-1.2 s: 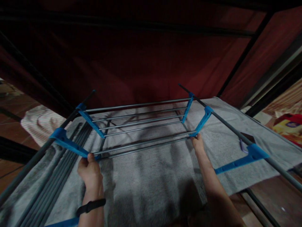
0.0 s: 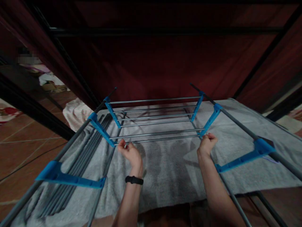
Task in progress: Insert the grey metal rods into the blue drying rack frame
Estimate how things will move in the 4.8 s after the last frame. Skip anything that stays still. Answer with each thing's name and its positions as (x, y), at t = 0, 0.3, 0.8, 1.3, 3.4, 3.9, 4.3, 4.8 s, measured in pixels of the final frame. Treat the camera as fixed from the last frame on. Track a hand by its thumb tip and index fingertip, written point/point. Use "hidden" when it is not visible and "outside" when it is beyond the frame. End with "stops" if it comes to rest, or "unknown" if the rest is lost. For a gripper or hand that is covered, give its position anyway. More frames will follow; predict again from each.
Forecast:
left hand: (129, 144)/(123, 141) (148, 152)/(147, 145) (142, 173)/(145, 168) (142, 175)/(145, 169) unknown
right hand: (204, 135)/(207, 133) (177, 145)/(177, 145) (175, 159)/(170, 156) (176, 160)/(170, 158) (174, 162)/(168, 158) (174, 161)/(169, 158) (174, 159)/(171, 156) (184, 158)/(182, 156)

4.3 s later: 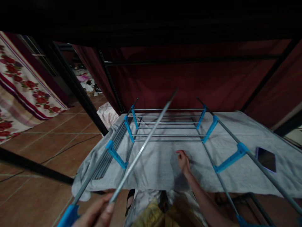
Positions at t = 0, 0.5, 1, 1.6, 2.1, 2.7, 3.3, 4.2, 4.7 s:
grey metal rod: hidden (167, 169) (168, 174) (172, 158) (173, 158) (173, 158) (173, 158) (170, 155) (166, 153)
right hand: (179, 156)/(177, 154) (187, 155)/(185, 153) (194, 154)/(194, 154) (195, 156)/(197, 155) (194, 157)/(194, 156) (194, 157)/(194, 156) (194, 157)/(194, 157) (197, 154)/(197, 153) (201, 150)/(202, 150)

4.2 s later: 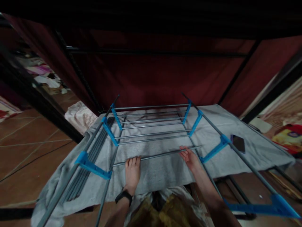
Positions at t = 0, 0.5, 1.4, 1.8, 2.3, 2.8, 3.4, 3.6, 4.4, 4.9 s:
grey metal rod: (159, 155) (156, 154) (151, 158) (153, 157) (152, 157) (153, 158) (146, 156) (148, 156) (152, 153) (153, 153)
left hand: (136, 166)/(141, 158) (131, 164)/(133, 157) (132, 164)/(133, 160) (139, 163)/(140, 158) (174, 218)/(179, 211) (166, 216)/(168, 215) (138, 165)/(135, 163) (133, 159)/(131, 156) (124, 159)/(123, 157) (125, 158)/(126, 157)
right hand: (185, 149)/(186, 148) (189, 145)/(190, 146) (188, 151)/(188, 151) (188, 151)/(188, 152) (188, 151)/(188, 152) (187, 151)/(188, 152) (188, 152)/(189, 151) (190, 152)/(189, 151) (191, 146)/(192, 145) (190, 144)/(192, 143)

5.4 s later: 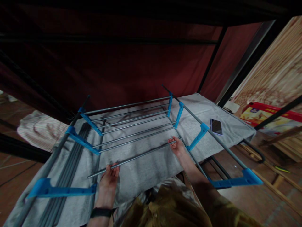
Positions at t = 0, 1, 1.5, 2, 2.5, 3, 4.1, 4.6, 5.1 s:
grey metal rod: (140, 155) (142, 155) (142, 154) (142, 153) (140, 151) (132, 151) (105, 140) (120, 133) (132, 125)
left hand: (110, 167)/(110, 167) (123, 164)/(122, 163) (127, 160)/(124, 162) (128, 158)/(127, 157) (129, 154)/(128, 153) (135, 152)/(133, 150) (134, 151)/(130, 145) (141, 154)/(137, 147) (145, 162)/(145, 155)
right hand: (173, 138)/(175, 138) (171, 140)/(172, 140) (171, 142)/(172, 141) (172, 144)/(172, 143) (171, 145)/(172, 143) (167, 147)/(167, 145) (158, 159)/(156, 160) (149, 174)/(148, 172) (143, 180)/(142, 174)

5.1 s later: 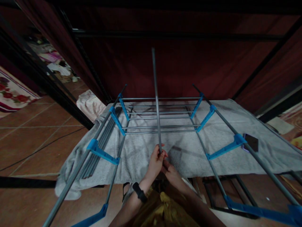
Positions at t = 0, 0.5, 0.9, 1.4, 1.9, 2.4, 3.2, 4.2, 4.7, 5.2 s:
grey metal rod: (158, 117) (172, 119) (172, 131) (166, 143) (164, 146) (162, 148) stops
left hand: (164, 153)/(165, 147) (155, 153)/(156, 150) (150, 154)/(154, 149) (143, 155)/(149, 150) (139, 157)/(146, 151) (138, 156)/(143, 151) (141, 155)/(144, 150) (142, 153)/(146, 148) (143, 152)/(146, 147) (146, 151)/(146, 150)
right hand: (159, 168)/(159, 163) (173, 152)/(174, 148) (183, 140)/(184, 137) (189, 135)/(190, 133) (193, 138)/(195, 138) (193, 144)/(194, 143) (193, 145)/(193, 145) (195, 144)/(197, 143) (196, 142)/(198, 145) (198, 142)/(198, 144)

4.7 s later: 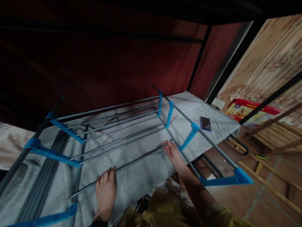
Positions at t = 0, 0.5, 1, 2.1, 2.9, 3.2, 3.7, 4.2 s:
grey metal rod: (133, 162) (131, 163) (133, 162) (135, 162) (138, 162) (138, 160) (141, 160) (141, 160)
left hand: (111, 178)/(114, 170) (114, 176)/(116, 173) (115, 176)/(115, 172) (109, 180)/(113, 172) (88, 188)/(76, 188) (89, 184)/(82, 186) (104, 177)/(103, 180) (106, 178)/(105, 182)

